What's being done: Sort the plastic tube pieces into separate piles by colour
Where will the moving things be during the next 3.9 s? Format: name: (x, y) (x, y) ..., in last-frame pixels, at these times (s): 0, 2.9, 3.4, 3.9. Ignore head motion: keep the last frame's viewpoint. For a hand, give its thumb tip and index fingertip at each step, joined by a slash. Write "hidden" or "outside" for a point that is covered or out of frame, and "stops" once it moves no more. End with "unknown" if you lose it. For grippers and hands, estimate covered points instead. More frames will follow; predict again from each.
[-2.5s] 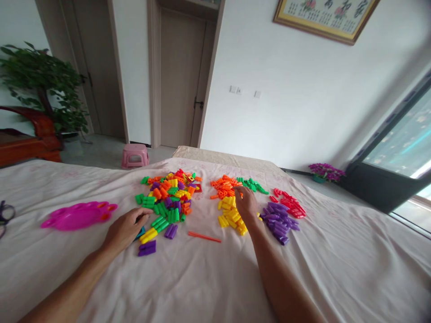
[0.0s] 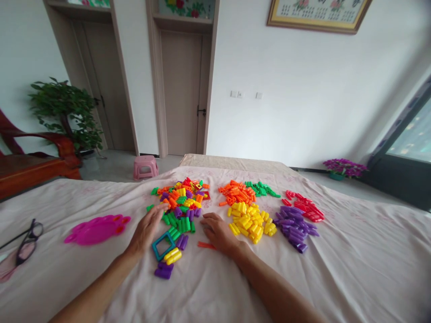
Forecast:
left hand: (161, 209)/(166, 205) (215, 193)/(215, 185) (208, 207)/(211, 204) (190, 217)/(199, 205)
right hand: (207, 230)/(199, 224) (221, 223)/(214, 216) (221, 219)/(214, 210) (216, 217)/(209, 210)

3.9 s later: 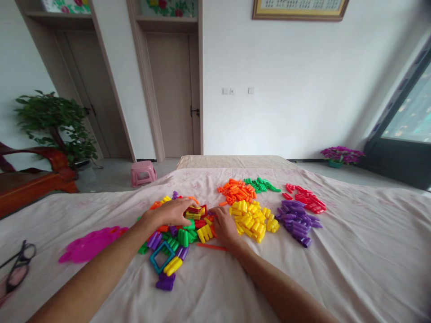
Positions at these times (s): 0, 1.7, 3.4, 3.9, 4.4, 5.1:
teal square frame: (162, 257) (162, 257) (151, 260) (119, 270) stops
red diamond frame: hidden hidden (137, 262) (97, 284) stops
yellow square frame: (193, 214) (111, 246) (108, 240) stops
left hand: (189, 222)/(197, 208) (136, 216)/(136, 211) (139, 253)/(149, 252) unknown

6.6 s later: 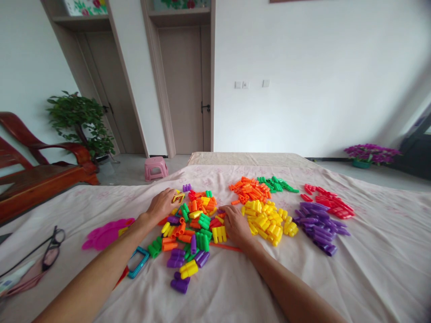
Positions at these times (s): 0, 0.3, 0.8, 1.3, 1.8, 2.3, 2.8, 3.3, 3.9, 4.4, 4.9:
yellow and red frame stack: (178, 197) (173, 196) (139, 220) stops
light blue square frame: hidden hidden hidden hidden (180, 205) (153, 212) hidden hidden (149, 228) stops
dark blue frame: hidden hidden hidden hidden hidden hidden hidden (171, 223) (140, 229) (133, 245) (133, 245)
left hand: (178, 200)/(177, 199) (171, 195)/(171, 194) (141, 209)/(142, 206) (181, 215)/(186, 212) (180, 213)/(181, 205) (156, 205)/(156, 206) (156, 235)/(153, 237) (165, 234)/(168, 228) (133, 224)/(136, 222) (190, 229)/(196, 230) (196, 231)/(200, 222)

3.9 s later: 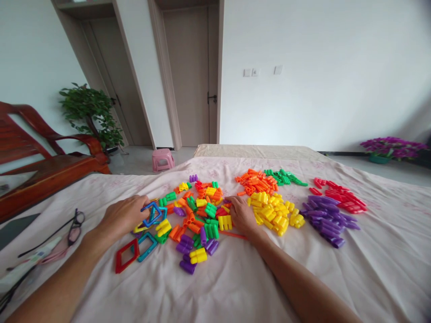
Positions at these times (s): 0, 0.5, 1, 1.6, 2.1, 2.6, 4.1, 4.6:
dark blue frame: (152, 214) (147, 225) stops
teal triangle frame: hidden hidden hidden (208, 215) (209, 216) (208, 215) (142, 221) (142, 234)
left hand: (145, 209)/(147, 208) (197, 217)/(203, 218) (203, 219)/(206, 211) (202, 219)/(207, 212) (205, 221)/(207, 212) (205, 225)/(210, 216) (140, 212)/(136, 205) (200, 269)/(198, 226)

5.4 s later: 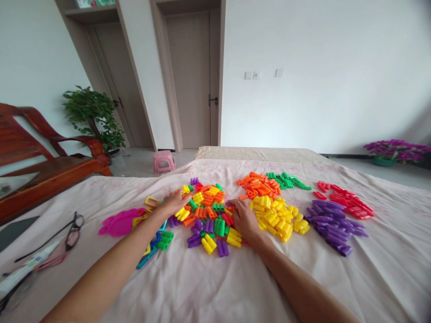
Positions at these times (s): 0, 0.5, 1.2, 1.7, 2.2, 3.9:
mixed pile of tube pieces: hidden hidden (207, 226) (207, 231) (197, 230) (197, 230)
right hand: (235, 210)/(228, 204) (236, 210)/(227, 204) (237, 211)/(229, 204) (236, 210)/(229, 207) (231, 211)/(225, 210) (284, 202)/(279, 198)

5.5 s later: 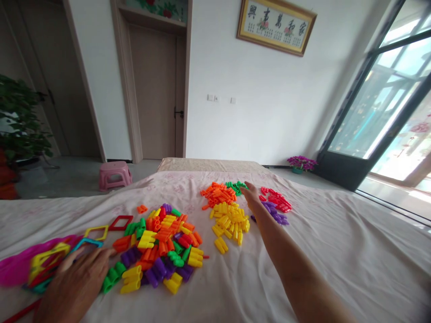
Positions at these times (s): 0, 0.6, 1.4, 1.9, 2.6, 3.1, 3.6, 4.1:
yellow triple tube piece: (196, 257) (196, 257) (219, 218) hidden hidden hidden hidden hidden
orange tube piece: hidden (195, 237) (195, 237) (195, 237) (221, 198) hidden hidden hidden
orange tube piece: hidden hidden (189, 225) (189, 225) (189, 225) (189, 225) (200, 217) hidden
right hand: (240, 185)/(242, 181) (200, 236)/(198, 231) (221, 222)/(215, 213) (202, 236)/(198, 225) (216, 204)/(219, 191) (198, 229)/(190, 219) (203, 220)/(198, 216) (205, 219)/(198, 214)

